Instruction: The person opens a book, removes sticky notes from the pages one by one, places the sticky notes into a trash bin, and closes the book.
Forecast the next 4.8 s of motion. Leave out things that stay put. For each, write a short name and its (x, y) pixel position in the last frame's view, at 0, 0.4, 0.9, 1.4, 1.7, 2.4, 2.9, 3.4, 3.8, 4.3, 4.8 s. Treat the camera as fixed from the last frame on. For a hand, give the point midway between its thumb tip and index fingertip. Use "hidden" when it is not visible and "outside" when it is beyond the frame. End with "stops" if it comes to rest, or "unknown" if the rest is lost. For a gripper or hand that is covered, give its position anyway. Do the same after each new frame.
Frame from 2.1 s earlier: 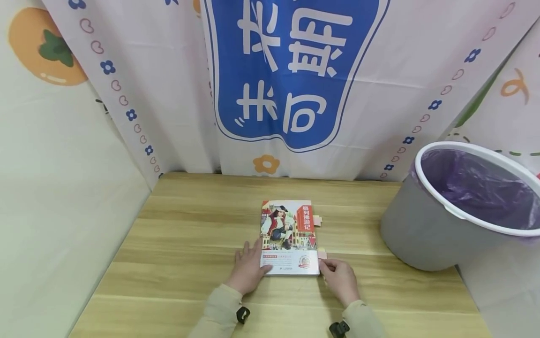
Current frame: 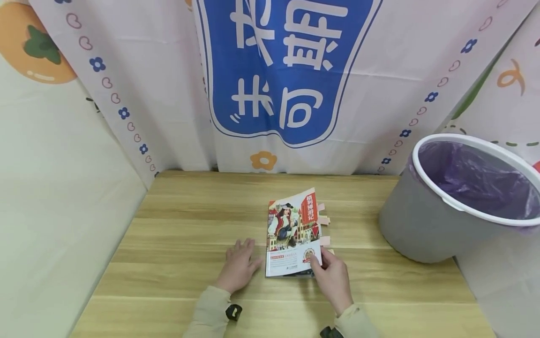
illustrated paperback book: (294, 236) (295, 236) (296, 236) (295, 235) (292, 236) (277, 234) (274, 237) stops
left hand: (251, 248) (248, 249) (249, 245) (235, 238) (215, 225) (205, 215) (216, 219) (230, 224) (239, 230) (245, 236) (268, 248)
right hand: (305, 251) (311, 254) (311, 256) (297, 252) (277, 248) (252, 255) (249, 266) (251, 268) (252, 268) (269, 256) (291, 250)

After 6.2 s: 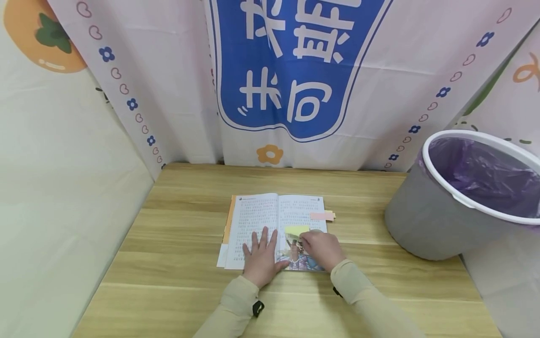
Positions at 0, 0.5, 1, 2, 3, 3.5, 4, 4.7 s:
yellow square sticky note: (297, 231) (296, 230) (300, 225) (336, 190) (488, 154) (499, 169) hidden hidden
right hand: (295, 240) (297, 232) (301, 227) (339, 196) (486, 162) (507, 175) (486, 182) (488, 159)

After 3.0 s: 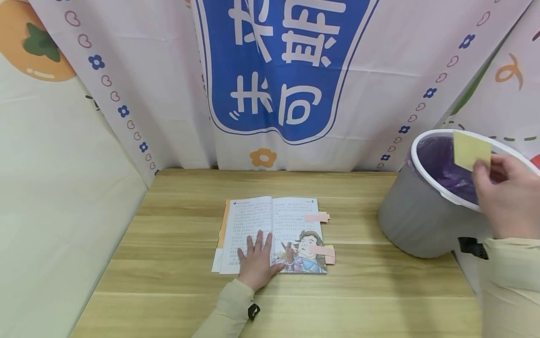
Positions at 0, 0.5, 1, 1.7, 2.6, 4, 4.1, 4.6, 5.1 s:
yellow square sticky note: (472, 152) (484, 166) hidden hidden hidden hidden hidden hidden hidden
right hand: (470, 160) (491, 172) (473, 180) (471, 157) (344, 237) (317, 250) stops

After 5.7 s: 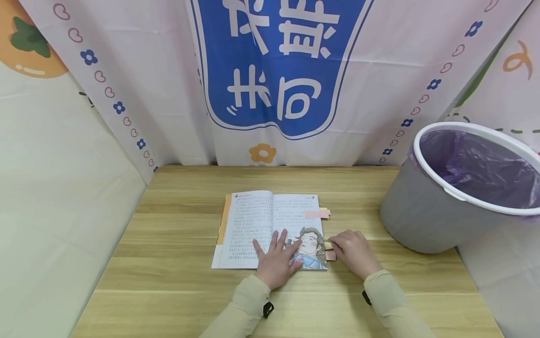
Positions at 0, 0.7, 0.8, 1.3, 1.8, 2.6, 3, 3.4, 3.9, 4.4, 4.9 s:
pink sticky note strip: (323, 240) (370, 208) (379, 202) (448, 172) (481, 159) hidden hidden hidden hidden hidden hidden
right hand: (323, 242) (366, 210) (377, 205) (455, 174) (490, 165) (483, 168) (487, 159) (474, 157) (392, 191) (339, 217) (322, 222)

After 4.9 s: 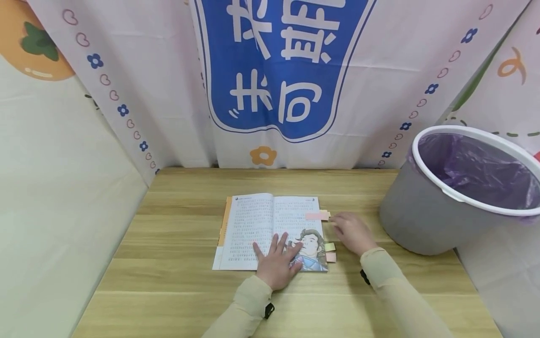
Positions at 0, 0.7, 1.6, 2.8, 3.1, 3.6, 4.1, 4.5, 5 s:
pink sticky note strip: (317, 217) (315, 216) (313, 216) (320, 213) (330, 206) (363, 186) (424, 161) (460, 155) (475, 154)
right hand: (323, 223) (312, 219) (309, 217) (316, 210) (325, 207) (358, 187) (423, 165) (467, 158) (480, 156)

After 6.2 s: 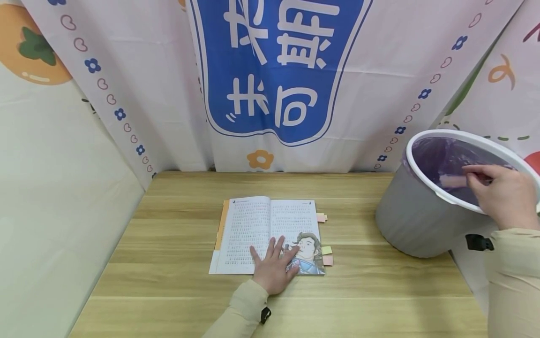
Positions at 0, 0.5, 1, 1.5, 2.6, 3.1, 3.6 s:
right hand: (459, 172) (464, 165) (447, 176) (363, 228) (307, 258) (305, 258) (306, 251)

